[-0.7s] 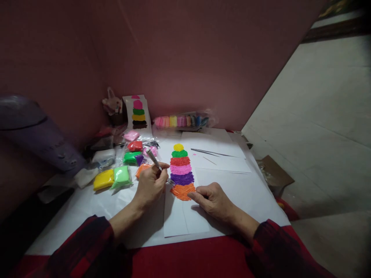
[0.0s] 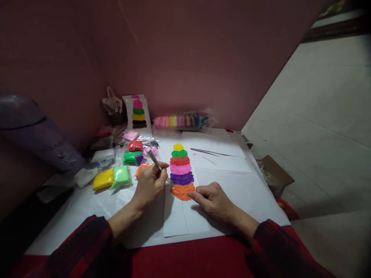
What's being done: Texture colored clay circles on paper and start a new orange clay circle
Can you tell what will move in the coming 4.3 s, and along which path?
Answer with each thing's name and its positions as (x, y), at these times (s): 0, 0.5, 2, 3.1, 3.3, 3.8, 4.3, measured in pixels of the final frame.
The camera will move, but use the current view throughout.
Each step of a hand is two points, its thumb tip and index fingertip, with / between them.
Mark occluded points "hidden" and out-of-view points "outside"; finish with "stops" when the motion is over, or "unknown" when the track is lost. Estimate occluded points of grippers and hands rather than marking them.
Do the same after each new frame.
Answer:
white-handled clay texturing tool: (160, 168) (162, 169) (163, 169) (169, 176) (170, 178) (167, 179) (162, 175)
left hand: (167, 170)/(169, 168) (167, 171)/(170, 170) (167, 173)/(171, 172) (180, 179)/(180, 180) (180, 181)/(180, 182) (171, 182)/(176, 181) (170, 177)/(173, 176)
right hand: (190, 193)/(209, 204) (190, 193)/(209, 202) (190, 193)/(209, 203) (190, 207)/(211, 214) (185, 228)/(204, 229) (185, 225)/(202, 226) (186, 221)/(204, 225)

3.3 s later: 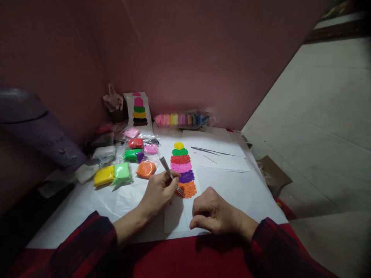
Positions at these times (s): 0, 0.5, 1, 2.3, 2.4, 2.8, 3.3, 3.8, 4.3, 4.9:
white-handled clay texturing tool: (171, 175) (168, 176) (163, 172) (161, 169) (160, 170) (166, 173) (161, 170) stops
left hand: (181, 178)/(181, 180) (172, 179)/(176, 178) (171, 174)/(174, 174) (164, 172)/(168, 171) (165, 172)/(169, 171) (173, 178)/(176, 177) (167, 175)/(171, 174) stops
right hand: (186, 224)/(204, 226) (185, 222)/(202, 223) (186, 218)/(204, 222) (185, 216)/(205, 220) stops

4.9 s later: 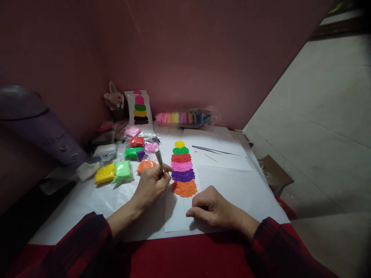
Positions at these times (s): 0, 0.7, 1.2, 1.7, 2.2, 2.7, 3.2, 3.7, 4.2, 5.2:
left hand: (169, 174)/(173, 173) (173, 173)/(176, 172) (167, 172)/(172, 169) (171, 172)/(174, 171) (166, 170)/(171, 167) (170, 172)/(174, 169) (169, 170)/(173, 168) stops

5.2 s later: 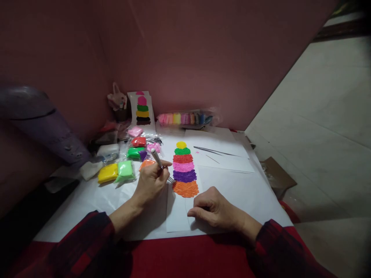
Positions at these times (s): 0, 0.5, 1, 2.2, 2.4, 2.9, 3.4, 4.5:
white-handled clay texturing tool: (162, 168) (156, 163) (152, 160) (165, 176) stops
left hand: (168, 170)/(172, 167) (169, 160)/(170, 168) (162, 156)/(163, 168) (176, 177)/(173, 184) (177, 178)/(176, 183) (175, 179)/(177, 180) (171, 178)/(173, 177) (171, 180)/(176, 183)
right hand: (187, 213)/(203, 221) (188, 216)/(203, 225) (188, 218)/(198, 226) (184, 225)/(189, 228) stops

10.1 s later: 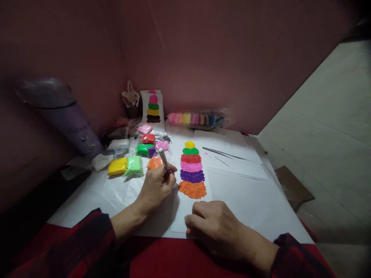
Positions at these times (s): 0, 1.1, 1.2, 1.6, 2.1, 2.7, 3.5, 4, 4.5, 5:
white-handled clay texturing tool: (167, 168) (165, 166) (167, 166) (172, 167) (168, 166) (169, 166) (170, 184) (201, 223) (169, 186) (174, 186)
left hand: (173, 174)/(177, 173) (173, 169)/(175, 168) (176, 169)/(178, 170) (180, 171)/(181, 172) (177, 168)/(178, 168) (176, 169)/(178, 169) (183, 179)/(188, 184) (209, 222)/(212, 200) (183, 183)/(180, 200) (185, 184)/(183, 199)
right hand: (189, 227)/(195, 230) (189, 229)/(196, 230) (189, 229)/(196, 230) (189, 228)/(194, 229) (189, 228)/(194, 229) (189, 228)/(195, 230) (205, 207)/(201, 201) (205, 208)/(203, 216) (185, 236)/(196, 236) (186, 236)/(197, 237)

